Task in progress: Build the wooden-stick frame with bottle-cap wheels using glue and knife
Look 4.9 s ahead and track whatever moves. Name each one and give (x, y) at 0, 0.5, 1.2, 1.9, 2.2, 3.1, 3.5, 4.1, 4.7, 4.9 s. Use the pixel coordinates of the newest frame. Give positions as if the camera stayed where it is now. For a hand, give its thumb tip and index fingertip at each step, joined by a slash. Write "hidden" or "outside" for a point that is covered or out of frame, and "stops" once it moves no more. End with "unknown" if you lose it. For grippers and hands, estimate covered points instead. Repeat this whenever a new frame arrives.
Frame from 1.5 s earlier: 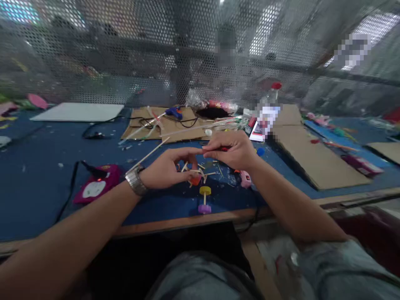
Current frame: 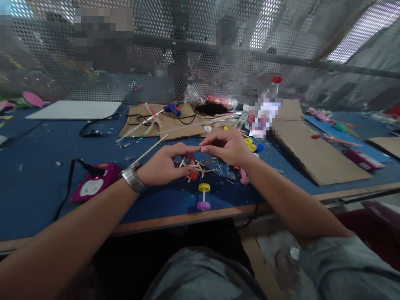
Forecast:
short wooden stick: (209, 171) (207, 171) (206, 148) (200, 155) (200, 155) (200, 157) (202, 158) (205, 168) (205, 178) (206, 181)
left hand: (197, 170)/(205, 150) (199, 163)/(192, 156) (198, 156)/(193, 154) (200, 157)/(195, 156) (200, 158)/(195, 155) (201, 160)/(194, 156) (200, 157)/(193, 155) (200, 168)/(192, 164) (200, 178)/(195, 172) (199, 179)/(196, 173)
right hand: (199, 150)/(200, 147) (208, 171)/(205, 170) (209, 152)/(210, 151) (203, 159)/(204, 157) (203, 159)/(204, 158) (203, 160)/(204, 159) (205, 151)/(205, 155) (203, 164)/(203, 165) stops

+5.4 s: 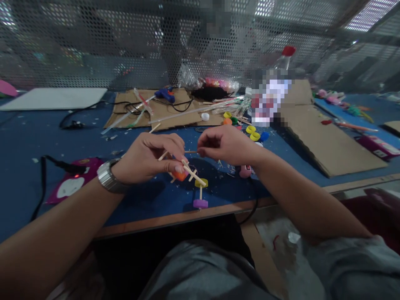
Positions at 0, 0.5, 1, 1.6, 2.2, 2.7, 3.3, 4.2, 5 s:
wooden-stick frame with orange cap wheel: (179, 169) (177, 162) (175, 163) (175, 165) (177, 170) (178, 170) (178, 169) (178, 168) (176, 162)
short wooden stick: (195, 177) (194, 162) (193, 165) (193, 167) (195, 173) (194, 173) (194, 173) (195, 170) (194, 163)
short wooden stick: (193, 152) (195, 146) (193, 153) (194, 157) (196, 160) (195, 160) (196, 160) (198, 155) (192, 155)
left hand: (191, 173)/(186, 166) (187, 159)/(179, 154) (188, 160)/(179, 155) (186, 164)/(182, 157) (188, 169)/(184, 162) (188, 169)/(184, 163) (189, 169)/(184, 162) (189, 167)/(183, 160) (188, 161)/(182, 155)
right hand: (195, 154)/(199, 153) (199, 149)/(199, 146) (198, 159)/(194, 155) (200, 163)/(196, 159) (202, 156)/(195, 159) (200, 156)/(194, 160) (200, 156)/(195, 161) (212, 127)/(196, 146) (191, 164)/(191, 153)

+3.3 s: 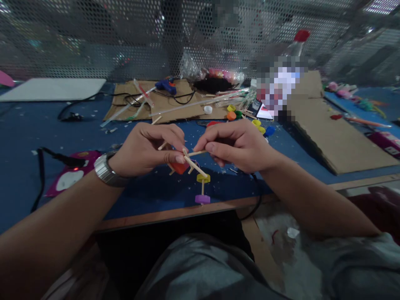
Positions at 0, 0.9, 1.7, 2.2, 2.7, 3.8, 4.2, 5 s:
wooden-stick frame with orange cap wheel: (179, 163) (179, 162) (177, 156) (178, 157) (178, 158) (178, 155) stops
short wooden stick: (196, 167) (197, 164) (196, 156) (197, 158) (198, 160) (198, 155) (196, 153) (195, 148)
short wooden stick: (198, 153) (201, 149) (194, 149) (195, 150) (196, 151) (196, 145) (196, 146) (196, 142)
left hand: (190, 163)/(186, 155) (191, 161)/(185, 154) (190, 154)/(183, 148) (191, 155)/(184, 150) (192, 156)/(191, 147) (193, 150)/(187, 146) (194, 151)/(189, 146) (193, 147)/(188, 143)
right hand: (202, 149)/(197, 155) (216, 118)/(198, 139) (193, 158)/(193, 146) (192, 162)/(196, 154) (196, 159)/(196, 156) (197, 150)/(206, 148) (197, 141)/(202, 141) (192, 154)/(200, 154)

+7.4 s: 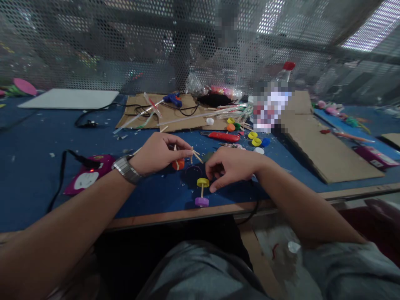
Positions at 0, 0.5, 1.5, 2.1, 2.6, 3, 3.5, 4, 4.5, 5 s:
wooden-stick frame with orange cap wheel: (179, 159) (181, 156) (184, 166) stops
axle with yellow and purple cap wheels: (202, 192) (210, 177) (206, 173) stops
short wooden stick: (198, 157) (199, 155) (201, 169) stops
short wooden stick: (197, 152) (198, 149) (202, 162) stops
left hand: (195, 154)/(190, 153) (195, 150)/(190, 149) (200, 167)/(196, 164) stops
right hand: (210, 193)/(212, 183) (209, 173)/(210, 170) (208, 170)/(210, 166) (207, 168)/(206, 163) (205, 176)/(204, 164) (204, 177)/(203, 164) (204, 168)/(203, 165) (212, 162)/(206, 165) stops

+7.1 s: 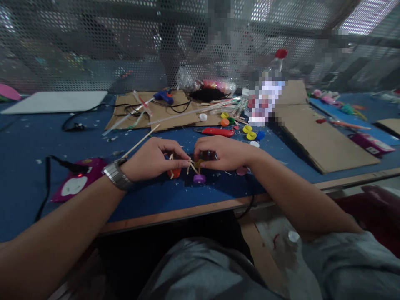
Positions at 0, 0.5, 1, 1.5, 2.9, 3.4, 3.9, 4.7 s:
wooden-stick frame with orange cap wheel: (176, 167) (176, 168) (177, 168) (177, 169) (179, 169) (173, 155) (169, 151) (175, 157)
short wooden stick: (194, 167) (194, 168) (195, 168) (195, 168) (195, 167) (188, 152) (184, 151) (190, 154)
short wooden stick: (195, 163) (196, 163) (196, 162) (196, 163) (195, 163) (189, 147) (186, 143) (191, 150)
left hand: (192, 165)/(188, 162) (192, 166)/(189, 164) (193, 165)/(189, 163) (192, 166)/(189, 164) (194, 167)/(190, 165) (181, 153)/(180, 149) (180, 151)/(179, 144) (188, 155)/(186, 150)
right hand: (200, 166)/(197, 164) (200, 164)/(197, 164) (200, 165)/(196, 164) (201, 164)/(196, 164) (202, 187)/(192, 165) (193, 169)/(191, 147) (189, 162)/(192, 155) (189, 161)/(188, 149)

